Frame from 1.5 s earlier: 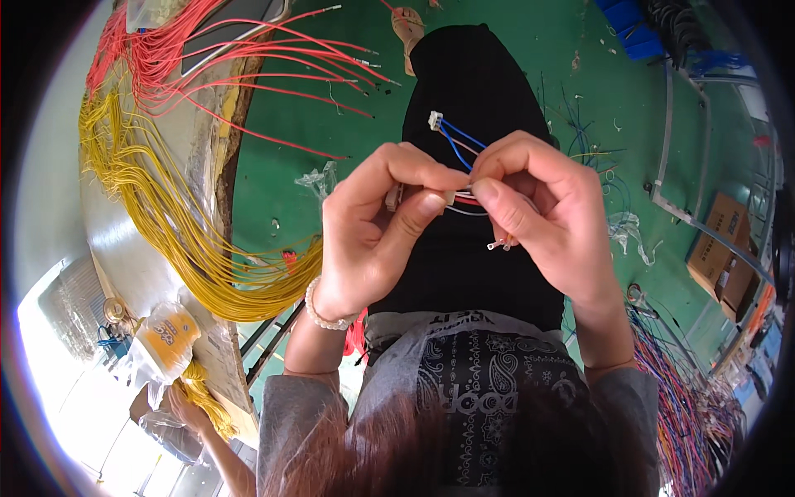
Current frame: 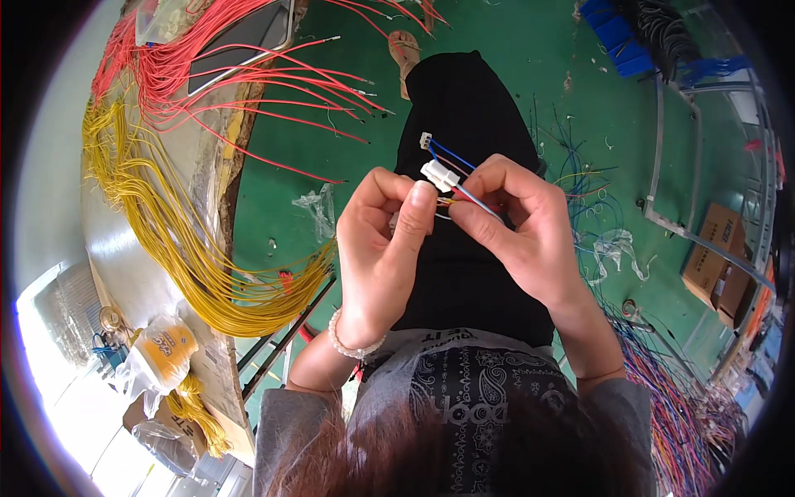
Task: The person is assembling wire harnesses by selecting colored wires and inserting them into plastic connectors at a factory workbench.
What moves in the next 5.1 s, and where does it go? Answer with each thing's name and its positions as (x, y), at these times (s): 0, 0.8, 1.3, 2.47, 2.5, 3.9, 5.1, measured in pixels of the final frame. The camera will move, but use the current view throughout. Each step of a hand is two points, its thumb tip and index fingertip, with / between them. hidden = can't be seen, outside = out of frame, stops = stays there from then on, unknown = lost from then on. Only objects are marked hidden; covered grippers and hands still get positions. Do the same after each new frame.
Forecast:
black-sleeved wire harness: (462, 193) (481, 203) (478, 205) (473, 208) stops
large white plastic connector: (440, 175) (500, 165) (501, 158) (472, 194) (473, 195) (476, 203) (479, 199)
small white plastic connector: (394, 221) (405, 204) (391, 200) (420, 212) (421, 212) (428, 217) (439, 219)
left hand: (422, 188)/(423, 202) (405, 214)/(407, 177) (394, 214)/(405, 183) (416, 220)/(417, 192) (416, 220)/(418, 193) (421, 218)/(427, 197) (426, 216)/(437, 198)
right hand: (456, 214)/(467, 206) (482, 211)/(482, 211) (482, 207)/(480, 212) (464, 227)/(486, 228) (464, 227)/(487, 227) (469, 225)/(481, 228) (468, 224)/(480, 226)

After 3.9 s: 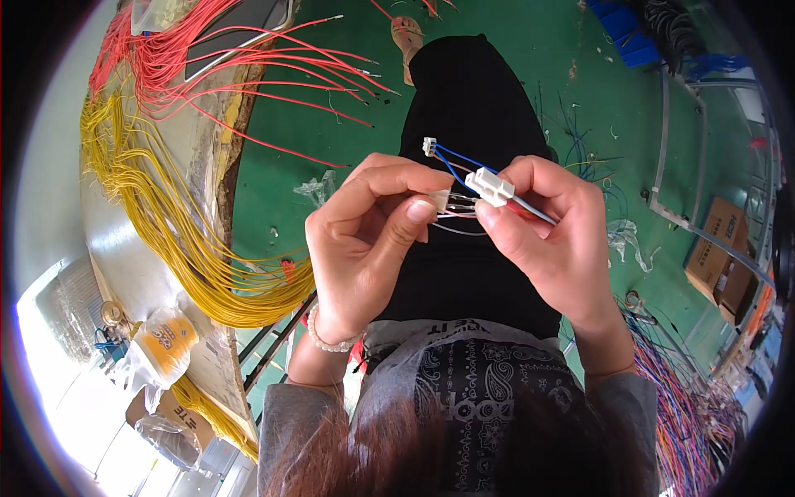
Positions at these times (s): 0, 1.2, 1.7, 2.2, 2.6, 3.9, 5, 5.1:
black-sleeved wire harness: (484, 199) (485, 195) (465, 177) (441, 171) (485, 144) hidden hidden hidden
large white plastic connector: (489, 186) (493, 181) (439, 139) (416, 159) (492, 68) hidden hidden hidden
small white plastic connector: (439, 200) (450, 202) (431, 190) (418, 182) (459, 111) hidden hidden hidden
left hand: (431, 201)/(438, 179) (437, 200)/(448, 181) (423, 192)/(430, 173) (412, 180)/(414, 161) (362, 189)/(364, 158) unknown
right hand: (482, 209)/(495, 212) (481, 208)/(494, 210) (452, 190)/(467, 191) (437, 186)/(453, 185) (488, 131)/(490, 132) unknown

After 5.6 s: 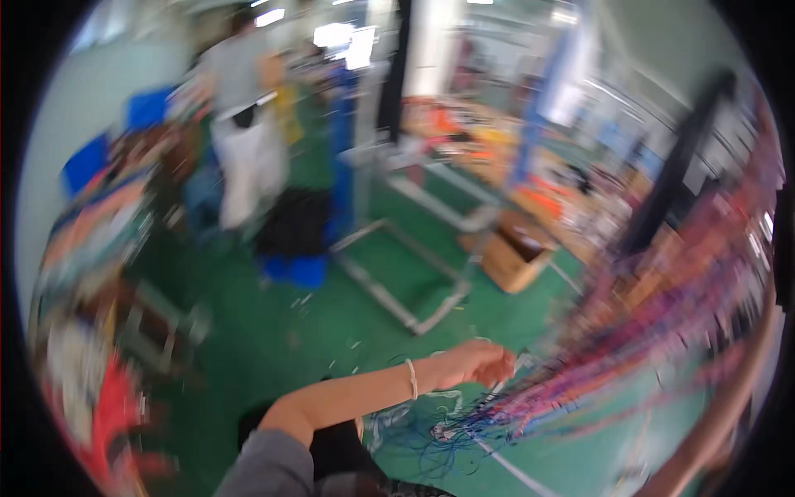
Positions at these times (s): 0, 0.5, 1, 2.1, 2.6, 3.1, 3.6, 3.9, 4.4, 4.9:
long blue wire: hidden hidden hidden hidden hidden outside outside outside (433, 6) outside
left hand: (512, 345)/(523, 355) (275, 407)/(285, 408) (202, 331)/(211, 329) (286, 140)/(291, 144) (383, 1)/(387, 1) outside outside outside outside outside
right hand: (752, 258)/(774, 235) (299, 334)/(286, 313) (217, 222)/(218, 207) outside outside (417, 12)/(421, 20) (400, 9)/(396, 17) (402, 9)/(400, 15) (401, 25)/(401, 31) (403, 7)/(402, 10)

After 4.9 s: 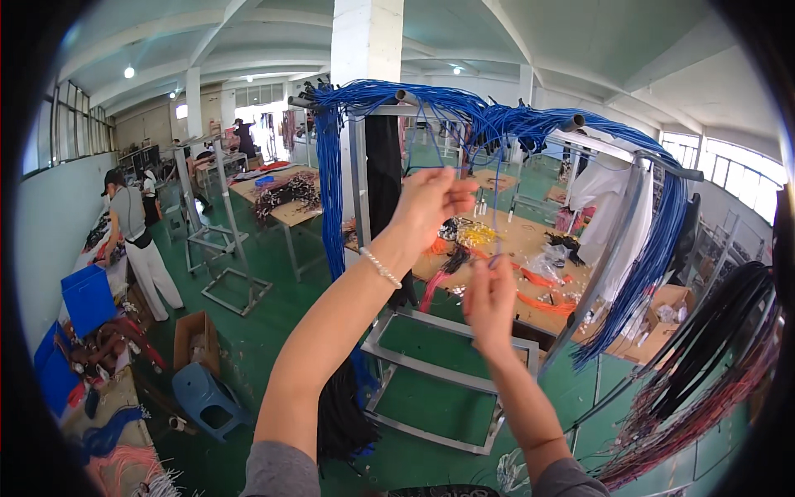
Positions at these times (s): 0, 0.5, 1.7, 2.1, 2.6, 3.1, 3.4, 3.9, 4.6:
long blue wire: (496, 211) (525, 191) (513, 162) (473, 358) (382, 421) (387, 443) (384, 489) outside outside
left hand: (446, 166)/(455, 174) (356, 149)/(350, 143) (314, 92)/(315, 103) (402, 308)/(422, 302) (377, 462)/(381, 466) outside outside outside outside
right hand: (479, 263)/(478, 270) (557, 225)/(561, 235) (595, 384)/(585, 386) (420, 489)/(419, 489) (422, 490)/(418, 490) (421, 352)/(407, 363) (425, 328)/(403, 363) outside outside

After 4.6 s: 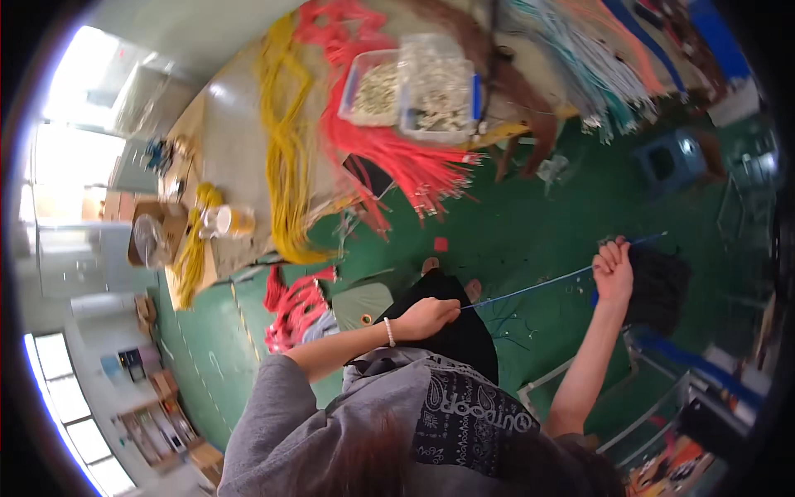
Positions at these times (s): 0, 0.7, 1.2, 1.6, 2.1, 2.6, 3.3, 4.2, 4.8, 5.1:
long blue wire: (534, 287) (407, 268) (371, 311) (415, 264) (411, 268) (435, 280) (490, 253) hidden hidden hidden
yellow wire: hidden hidden (360, 271) (334, 280) (366, 268) (366, 263) (404, 233) (400, 202) (439, 252) (527, 253)
red wire: hidden hidden hidden hidden hidden (395, 224) (415, 217) (426, 207) (451, 271) (528, 264)
red wire: hidden hidden hidden hidden hidden hidden hidden (441, 207) (451, 257) (534, 266)
left hand: (457, 314)/(450, 317) (348, 266)/(345, 260) (339, 263)/(351, 270) (347, 284)/(362, 292) (377, 234)/(366, 235) (383, 227)/(385, 223) (412, 171)/(417, 169) (461, 250)/(468, 243) (533, 144)/(536, 145) (531, 148)/(533, 147)
right hand: (626, 239)/(616, 236) (480, 224)/(473, 215) (391, 283)/(381, 289) (410, 255)/(399, 254) (430, 268)/(418, 271) (430, 266)/(420, 259) (490, 240)/(470, 244) (509, 227)/(493, 222) (586, 388)/(581, 384) (604, 315)/(593, 307)

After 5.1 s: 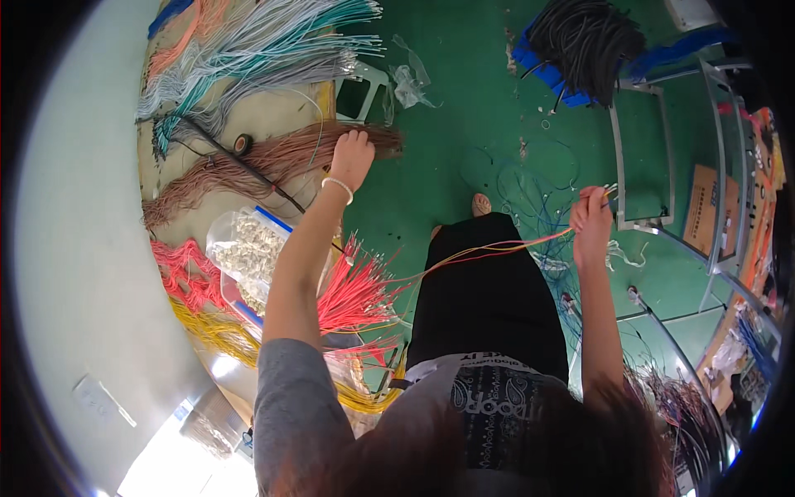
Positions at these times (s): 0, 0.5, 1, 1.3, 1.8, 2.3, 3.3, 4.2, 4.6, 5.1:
yellow wire: (478, 250) (452, 203) (422, 154) (432, 144) hidden hidden hidden hidden hidden hidden
red wire: (491, 255) (446, 205) (442, 141) (426, 152) (388, 132) (387, 110) (360, 99) (367, 66) (422, 99) (366, 40)
brown wire: hidden (407, 168) (409, 179) (422, 172) (379, 146) hidden hidden hidden hidden hidden
gray wire: (317, 112) (317, 112) (317, 112) (317, 112) (294, 103) (356, 156) (329, 137) (348, 109) hidden hidden
white wire: hidden hidden hidden hidden hidden hidden hidden outside (386, 65) hidden
left hand: (362, 156)/(363, 152) (365, 203)/(361, 196) (374, 227)/(372, 220) (335, 164)/(345, 145) (304, 93)/(301, 90) (334, 118)/(333, 112) (307, 31)/(304, 29) outside outside outside
right hand: (602, 188)/(584, 196) (465, 136)/(440, 144) (532, 69)/(511, 73) (511, 77)/(500, 96) (402, 88)/(391, 105) (400, 76)/(387, 96) (412, 37)/(397, 52) (418, 17)/(407, 21) (507, 31)/(495, 35) outside

